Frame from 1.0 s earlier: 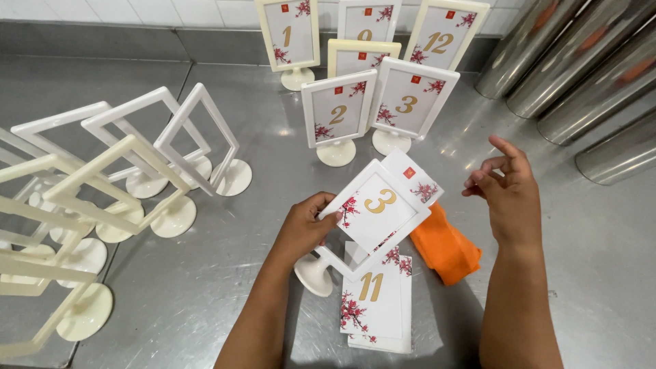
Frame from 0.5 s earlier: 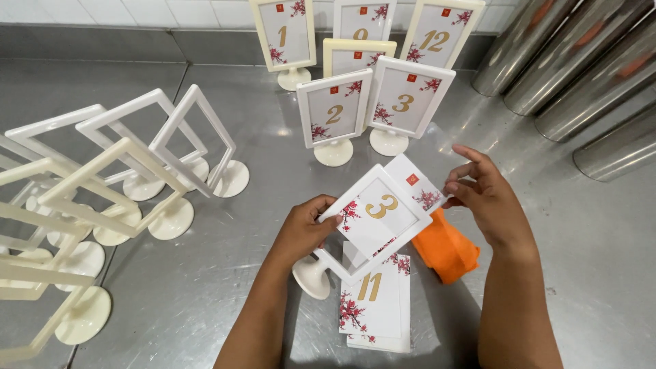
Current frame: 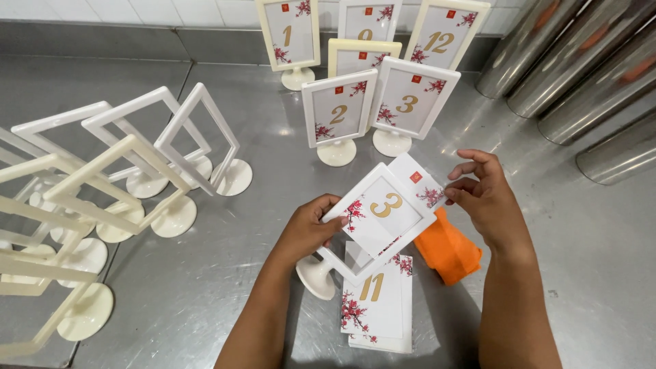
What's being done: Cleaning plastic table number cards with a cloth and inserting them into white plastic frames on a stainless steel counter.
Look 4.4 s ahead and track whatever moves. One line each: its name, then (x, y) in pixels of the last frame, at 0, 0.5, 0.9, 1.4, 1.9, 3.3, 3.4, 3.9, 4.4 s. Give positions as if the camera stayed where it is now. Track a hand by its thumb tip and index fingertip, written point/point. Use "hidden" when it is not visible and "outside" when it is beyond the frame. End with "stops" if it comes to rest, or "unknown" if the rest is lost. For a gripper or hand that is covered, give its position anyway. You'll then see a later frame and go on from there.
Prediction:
white plastic frame stand: (365, 231) (366, 228) (365, 227) (364, 212) (357, 177) (398, 137) (400, 134) stops
number 3 card with blossoms: (392, 205) (392, 202) (392, 199) (384, 185) (359, 161) (399, 133) (401, 130) stops
left hand: (345, 221)/(349, 209) (345, 220)/(348, 209) (344, 220)/(347, 208) (337, 207)/(338, 198) (334, 182)/(337, 175) (361, 177)/(354, 151) (363, 175)/(356, 150) (248, 180)/(211, 171) (210, 174)/(208, 161)
right hand: (452, 194)/(460, 153) (437, 192)/(437, 164) (439, 190)/(444, 167) (430, 185)/(438, 153) (384, 183)/(381, 164) (412, 160)/(417, 152) (416, 157)/(419, 149) (403, 224)/(405, 198) (417, 233)/(408, 211)

